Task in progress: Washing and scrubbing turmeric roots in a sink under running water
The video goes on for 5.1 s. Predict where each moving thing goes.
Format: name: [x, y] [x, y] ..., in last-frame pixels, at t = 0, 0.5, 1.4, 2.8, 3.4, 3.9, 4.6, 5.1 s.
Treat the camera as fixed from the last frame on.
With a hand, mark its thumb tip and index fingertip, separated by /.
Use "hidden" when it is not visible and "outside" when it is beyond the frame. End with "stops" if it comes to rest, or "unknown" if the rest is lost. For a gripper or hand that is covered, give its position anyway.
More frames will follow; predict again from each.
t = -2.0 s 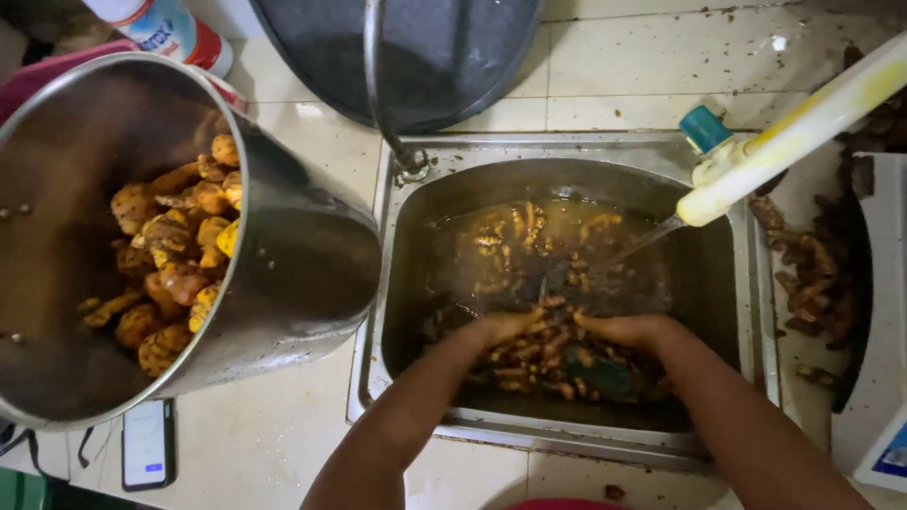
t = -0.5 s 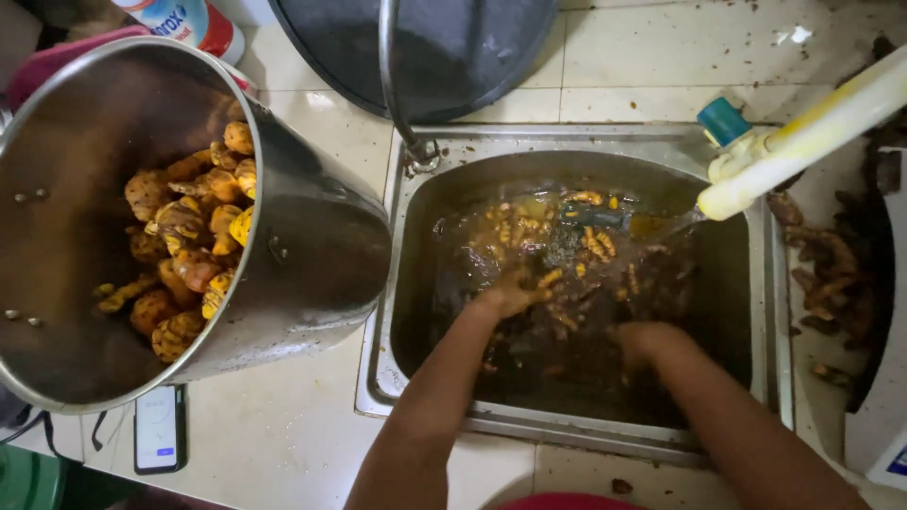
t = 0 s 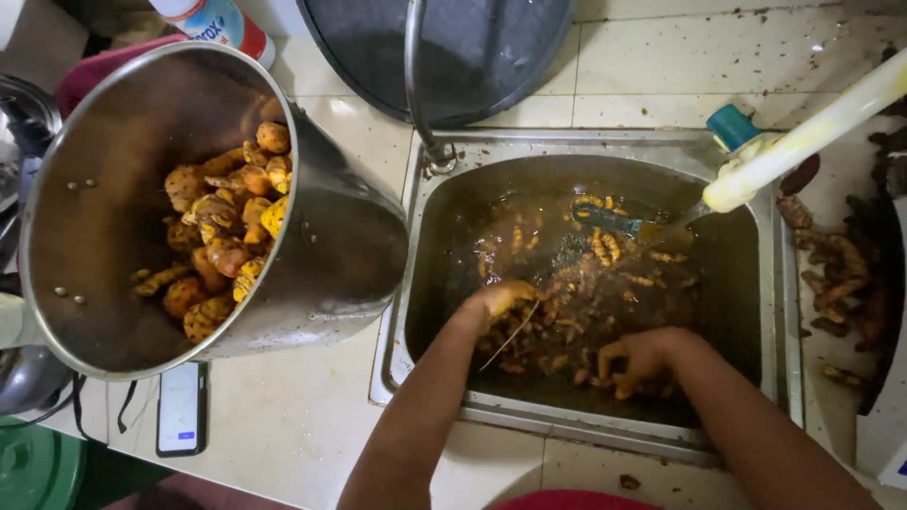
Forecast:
dark green scrub brush: [607, 220] [607, 220] [582, 230] [597, 234] [550, 265] [614, 233] [627, 218] [538, 252]
handful of turmeric roots: [609, 374] [603, 310] [632, 255] [623, 287] [608, 263] [622, 260] [634, 246] [628, 249]
left hand: [528, 294]/[535, 293] [515, 279]/[529, 270] [589, 226]/[580, 224] [623, 254]/[613, 239] [553, 282]/[542, 250] [628, 242]/[609, 230] [642, 237]/[624, 209] [552, 286]/[548, 262]
right hand: [620, 398]/[605, 382] [604, 299]/[590, 291] [639, 245]/[642, 232] [604, 271]/[602, 259] [618, 259]/[605, 241] [606, 276]/[603, 260] [612, 279]/[604, 269] [642, 247]/[624, 233]

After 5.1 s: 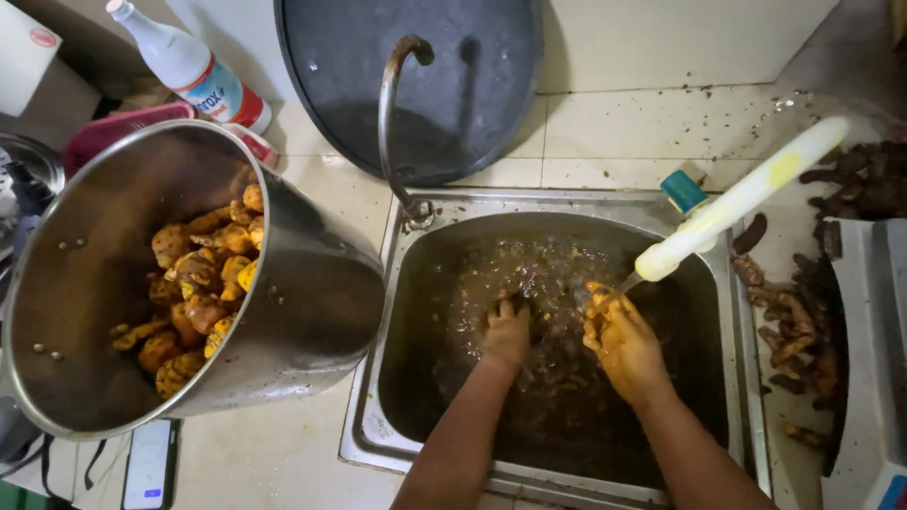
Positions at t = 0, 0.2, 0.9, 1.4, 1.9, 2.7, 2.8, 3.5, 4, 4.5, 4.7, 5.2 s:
dark green scrub brush: [516, 303] [559, 307] [538, 269] [580, 312] [584, 289] [581, 263] [573, 281] [555, 294] [542, 303] [584, 290] [557, 283] [572, 289]
handful of turmeric roots: [598, 303] [597, 315] [583, 308] [596, 320] [598, 323] [603, 316] [607, 309] [590, 304] stops
left hand: [531, 337]/[527, 313] [568, 323]/[561, 297] [554, 274]/[535, 270] [581, 328]/[580, 296] [604, 298]/[585, 277] [599, 259]/[593, 245] [570, 251]/[571, 241] [541, 248]/[519, 233] [560, 315]/[552, 285] [594, 305]/[579, 276] [563, 290]/[558, 275] [580, 297]/[570, 284]
right hand: [611, 302]/[594, 287] [609, 305]/[595, 304] [588, 318]/[587, 304] [598, 303]/[585, 305] [590, 307]/[589, 295] [613, 302]/[610, 299] [625, 297]/[617, 297] [599, 312]/[590, 295] [598, 307]/[579, 287] [601, 310]/[587, 299] [604, 308]/[592, 295] [605, 303]/[595, 292]

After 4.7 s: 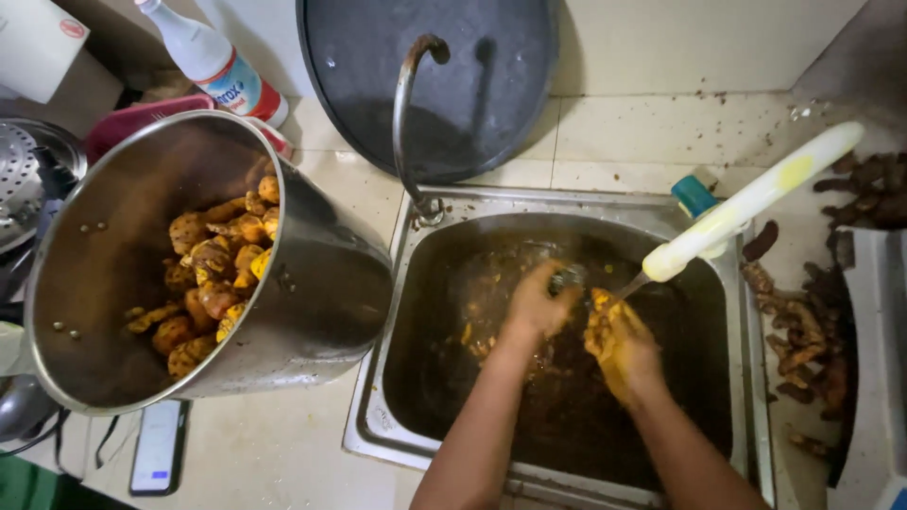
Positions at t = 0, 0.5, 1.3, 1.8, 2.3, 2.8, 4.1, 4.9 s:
dark green scrub brush: [564, 282] [579, 289] [565, 273] [560, 299] [571, 281] [591, 282] [580, 293] [572, 293]
handful of turmeric roots: [599, 307] [600, 310] [600, 302] [593, 308] [601, 297] [615, 296] [602, 301] [592, 311]
left hand: [571, 290]/[566, 274] [587, 296]/[578, 283] [572, 278]/[564, 268] [573, 304]/[567, 286] [584, 279]/[579, 273] [599, 279]/[601, 279] [590, 297]/[587, 281] [586, 301]/[574, 281]
right hand: [612, 309]/[599, 295] [613, 304]/[603, 293] [612, 302]/[597, 292] [596, 304]/[590, 289] [605, 304]/[606, 284] [622, 298]/[625, 282] [605, 301]/[604, 286] [596, 308]/[587, 302]

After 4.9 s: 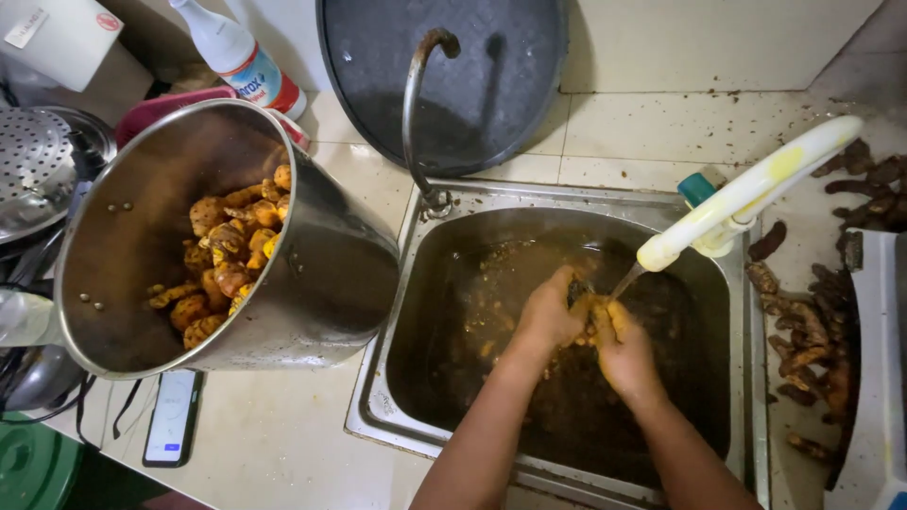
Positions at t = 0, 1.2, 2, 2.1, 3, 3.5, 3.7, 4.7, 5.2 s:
dark green scrub brush: [577, 292] [577, 277] [532, 318] [530, 311] [582, 283] [575, 289] [575, 281] [564, 292] [572, 323]
left hand: [590, 300]/[579, 280] [591, 279]/[580, 267] [527, 335]/[528, 323] [544, 317]/[538, 301] [599, 289]/[584, 273] [592, 292]/[579, 283] [561, 257]/[562, 275] [567, 305]/[563, 276] [583, 319]/[579, 311]
right hand: [601, 308]/[593, 302] [613, 310]/[610, 297] [611, 310]/[610, 286] [608, 313]/[606, 286] [600, 311]/[598, 300] [601, 314]/[599, 300] [593, 317]/[596, 300] [589, 328]/[591, 305] [617, 311]/[620, 297]

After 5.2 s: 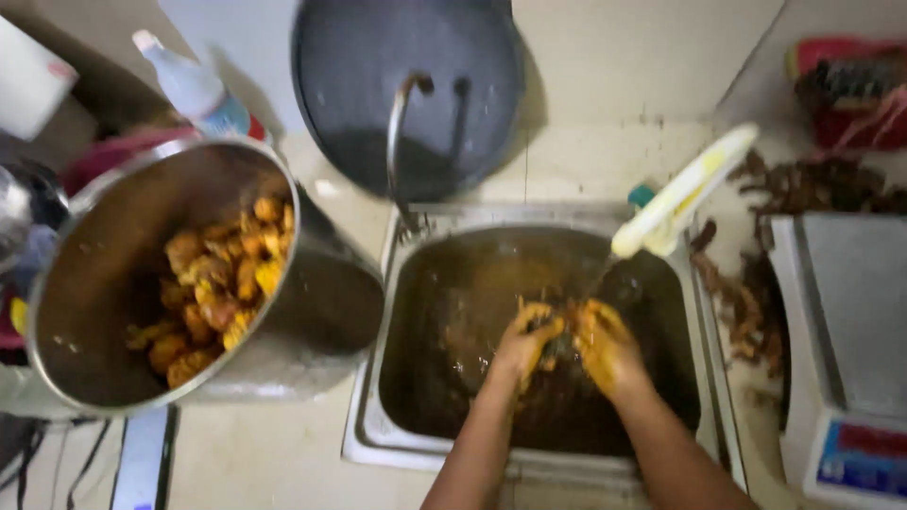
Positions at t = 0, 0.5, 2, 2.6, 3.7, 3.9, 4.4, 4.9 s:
dark green scrub brush: [550, 329] [547, 328] [513, 332] [542, 314] [532, 314] [538, 315] [554, 319] [557, 316]
handful of turmeric roots: [581, 320] [572, 345] [568, 318] [566, 336] [569, 324] [569, 316] [578, 324] [581, 319]
left hand: [560, 323]/[554, 317] [564, 329]/[550, 308] [518, 340]/[515, 331] [547, 308]/[537, 305] [538, 312]/[533, 310] [512, 331]/[501, 320] [566, 315]/[559, 312] [564, 311]/[560, 310]
right hand: [587, 314]/[588, 301] [570, 338]/[567, 311] [581, 319]/[570, 308] [565, 335]/[561, 320] [565, 332]/[566, 313] [579, 319]/[574, 303] stops

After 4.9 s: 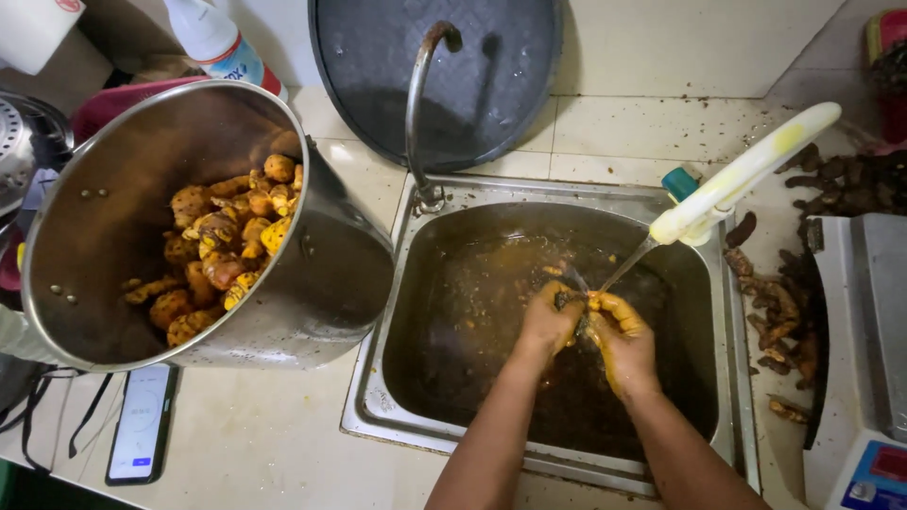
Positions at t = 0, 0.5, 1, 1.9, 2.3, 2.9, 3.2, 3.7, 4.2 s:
dark green scrub brush: [570, 302] [547, 292] [558, 308] [568, 303] [573, 301] [576, 280] [562, 315] [581, 297] hidden
handful of turmeric roots: [595, 307] [580, 305] [594, 299] [585, 303] [599, 309] [592, 312] [606, 293] [599, 307] [592, 317]
left hand: [579, 298]/[574, 296] [556, 287]/[553, 283] [566, 297]/[560, 285] [534, 280]/[521, 271] [588, 312]/[581, 292] [585, 282]/[581, 273] [571, 327]/[565, 311] [593, 307]/[588, 279] [593, 301]/[576, 285]
right hand: [591, 314]/[596, 294] [585, 315]/[587, 290] [598, 308]/[596, 285] [596, 305]/[590, 290] [601, 304]/[600, 291] [589, 311]/[593, 293] [616, 295]/[615, 277] [608, 296]/[599, 284] [594, 303]/[585, 297]

